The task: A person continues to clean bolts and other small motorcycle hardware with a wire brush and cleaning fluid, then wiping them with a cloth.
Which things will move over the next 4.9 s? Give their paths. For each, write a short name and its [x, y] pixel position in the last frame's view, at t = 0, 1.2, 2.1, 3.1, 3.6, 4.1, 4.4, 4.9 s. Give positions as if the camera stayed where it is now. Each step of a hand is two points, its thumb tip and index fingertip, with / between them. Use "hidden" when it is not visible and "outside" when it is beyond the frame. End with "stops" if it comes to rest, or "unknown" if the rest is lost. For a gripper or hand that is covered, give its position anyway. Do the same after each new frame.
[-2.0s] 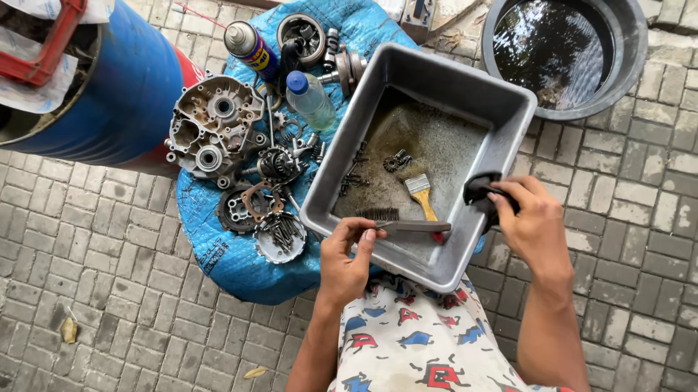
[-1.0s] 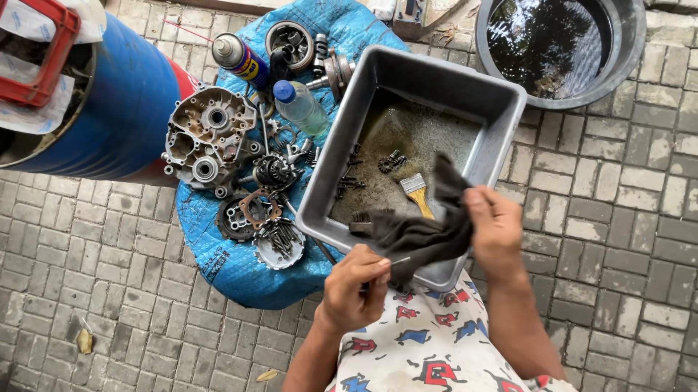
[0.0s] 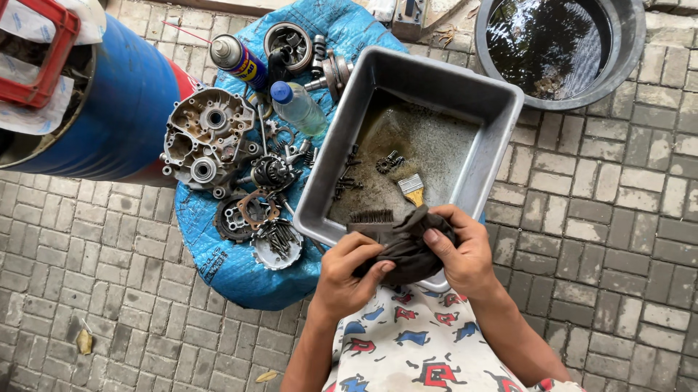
dark cleaning cloth: [414, 248] [385, 245] [393, 238] [413, 255] [397, 295] [406, 292] [415, 279] [426, 262]
small steel bolt: hidden hidden hidden [359, 258] [374, 266] [389, 273] [397, 277] [403, 248]
left hand: [391, 260]/[387, 251] [375, 257]/[356, 246] [391, 265]/[394, 260] [367, 262]/[372, 257] [389, 275]/[396, 283] [395, 279]/[404, 283] [388, 265]/[404, 273] [389, 253]/[404, 258]
right hand: [431, 226]/[425, 216] [407, 237]/[397, 233] [414, 222]/[415, 216] [447, 233]/[443, 221] [389, 279]/[390, 271] [402, 271]/[400, 273] [431, 258]/[422, 246] [451, 246]/[445, 222]

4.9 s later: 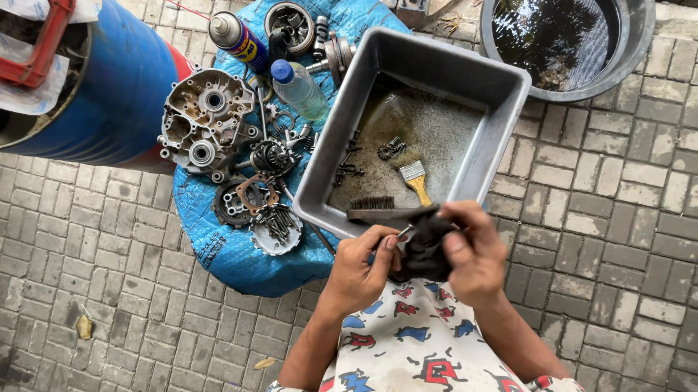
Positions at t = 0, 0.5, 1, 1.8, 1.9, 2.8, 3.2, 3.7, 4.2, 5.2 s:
dark cleaning cloth: [428, 245] [426, 211] [431, 212] [470, 211] [541, 216] [426, 173] [466, 178] stops
wooden wire brush: [384, 210] [384, 210] [384, 210] [384, 210] [384, 210] [384, 210] [384, 210] [381, 210] [381, 202] [398, 97]
small steel bolt: [404, 232] [402, 230] [400, 228] [360, 228] [356, 228] [260, 231] hidden hidden hidden hidden
left hand: [389, 237]/[405, 242] [406, 244]/[408, 245] [387, 231]/[395, 242] [374, 246]/[374, 249] [355, 238]/[354, 236] [260, 234]/[262, 228] [267, 227]/[263, 220] [355, 178]/[355, 173] [353, 172]/[354, 168] [359, 156]/[355, 147]
right hand: [453, 230]/[447, 206] [413, 216]/[404, 211] [482, 219]/[468, 209] [544, 185]/[535, 182] [637, 206]/[646, 194] [441, 187]/[448, 171] [404, 200]/[404, 186] [407, 226]/[405, 205] [403, 216]/[407, 198] [419, 126]/[425, 105]

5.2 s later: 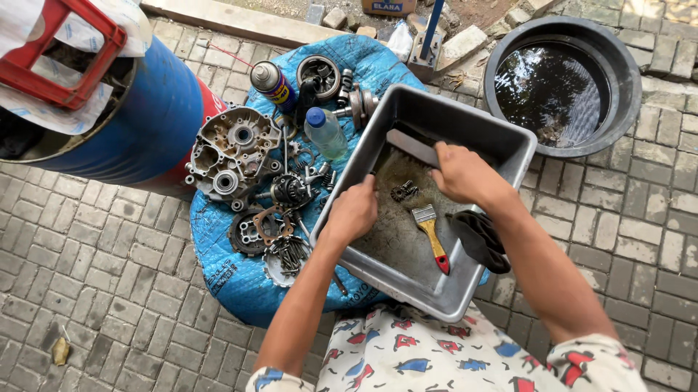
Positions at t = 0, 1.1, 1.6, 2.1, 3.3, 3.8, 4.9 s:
wooden wire brush: [417, 147] [431, 171] [425, 226] [448, 251] [455, 253] [450, 225] [438, 248]
small steel bolt: hidden [359, 215] [405, 245] [409, 240] [424, 236] [415, 244] [410, 269]
left hand: [376, 198]/[373, 189] [363, 220]/[369, 215] [404, 245]/[407, 245] [406, 248]/[410, 244] [421, 247]/[420, 240] [415, 253]/[413, 246] [410, 268]/[409, 256]
right hand: [435, 174]/[440, 156] [441, 173]/[422, 172] [436, 205]/[435, 212] [453, 228]/[449, 227] [464, 231]/[450, 230] [458, 206]/[454, 215] [449, 221]/[445, 229]

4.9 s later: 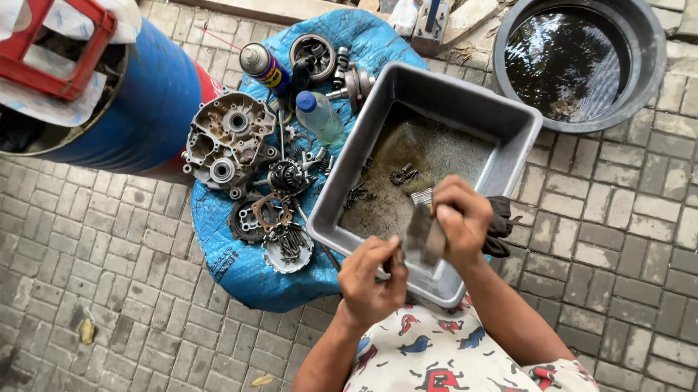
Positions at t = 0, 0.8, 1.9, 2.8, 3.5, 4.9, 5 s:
wooden wire brush: [428, 234] [433, 274] [457, 274] [453, 238] [452, 240] [436, 281] [430, 249]
small steel bolt: [398, 256] [410, 247] [410, 250] [398, 246] [396, 250] [406, 264] [402, 264]
left hand: [398, 255]/[396, 244] [402, 258]/[405, 248] [400, 252]/[413, 265] [403, 247]/[397, 242] [405, 250]/[397, 250] [399, 264]/[407, 275] [393, 264]/[402, 273]
right hand: [439, 207]/[436, 215] [445, 243]/[437, 243] [465, 248]/[453, 250] [461, 213]/[455, 222] [457, 217]/[450, 226] [438, 251]/[434, 256] [431, 222]/[430, 235]

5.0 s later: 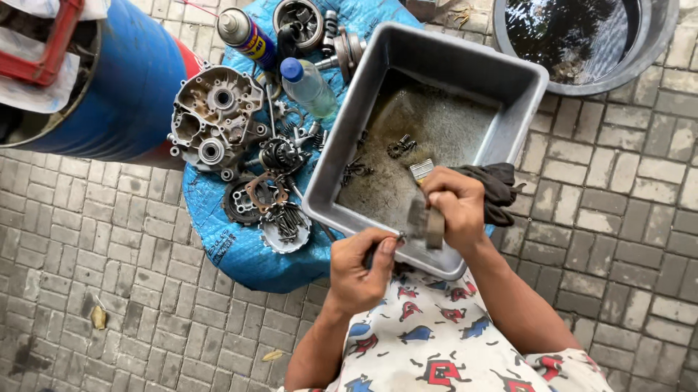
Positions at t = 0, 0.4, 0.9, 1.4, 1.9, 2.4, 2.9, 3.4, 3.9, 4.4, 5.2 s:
wooden wire brush: [429, 222] [437, 209] [420, 208] [447, 153] [443, 133] [434, 142] [422, 159] [417, 172] [429, 172] [416, 195] [457, 212]
small steel bolt: [399, 238] [409, 258] [408, 242] [412, 243] [412, 237] [410, 236] [404, 243] [404, 246] [403, 248] [401, 252] [403, 240]
left hand: [389, 239]/[400, 248] [399, 262]/[405, 266] [401, 244]/[409, 249] [404, 242]/[408, 248] [407, 237]/[406, 247] [399, 232]/[402, 249] [392, 238]/[397, 258] [400, 240]/[399, 258] [393, 245]/[389, 262] [394, 250]/[391, 269] [391, 237]/[391, 257]
right hand: [430, 193]/[428, 207] [440, 190]/[440, 199] [432, 221]/[431, 229] [445, 203]/[442, 212] [437, 214]/[433, 224] [445, 217]/[444, 225] [430, 200]/[432, 209] [442, 239]/[442, 247] [431, 193]/[433, 207] [419, 219]/[421, 234] [438, 232]/[439, 243]

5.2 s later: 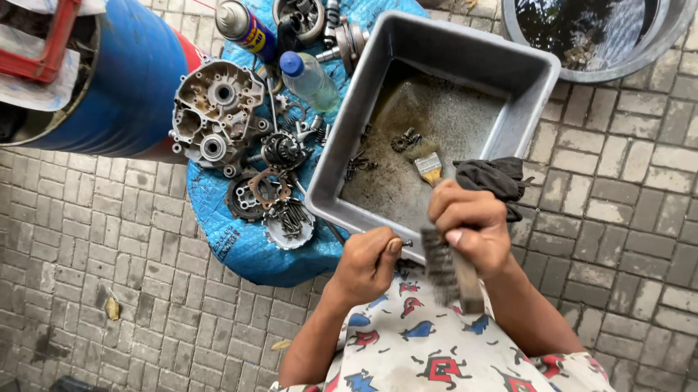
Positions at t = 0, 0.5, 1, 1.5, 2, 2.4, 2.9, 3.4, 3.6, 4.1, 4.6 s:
dark cleaning cloth: [493, 181] [493, 181] [493, 181] [493, 181] [493, 181] [467, 183] [394, 214] [453, 196] [406, 227] [419, 213] [422, 219]
wooden wire brush: [453, 267] [441, 215] [420, 217] [404, 180] [367, 196] stops
small steel bolt: [406, 243] [416, 260] [395, 237] [374, 215] [356, 199] [376, 202] [390, 217] [407, 235] hidden hidden hidden
left hand: [393, 240]/[394, 260] [406, 256]/[402, 275] [396, 243]/[395, 263] [362, 213]/[372, 235] [349, 201]/[354, 199] [368, 200]/[377, 195] [385, 223]/[392, 230] [397, 239]/[404, 233] [397, 241]/[400, 237] [364, 227]/[385, 209] [408, 243]/[408, 235]
right hand: [442, 237]/[443, 246] [440, 191]/[440, 205] [430, 220]/[429, 232] [419, 164]/[417, 177] [389, 213]/[396, 204] [479, 206]/[474, 201] [400, 229]/[407, 215] [468, 180]/[456, 177] [410, 239]/[421, 229] [429, 194]/[425, 200] [424, 194]/[424, 179]

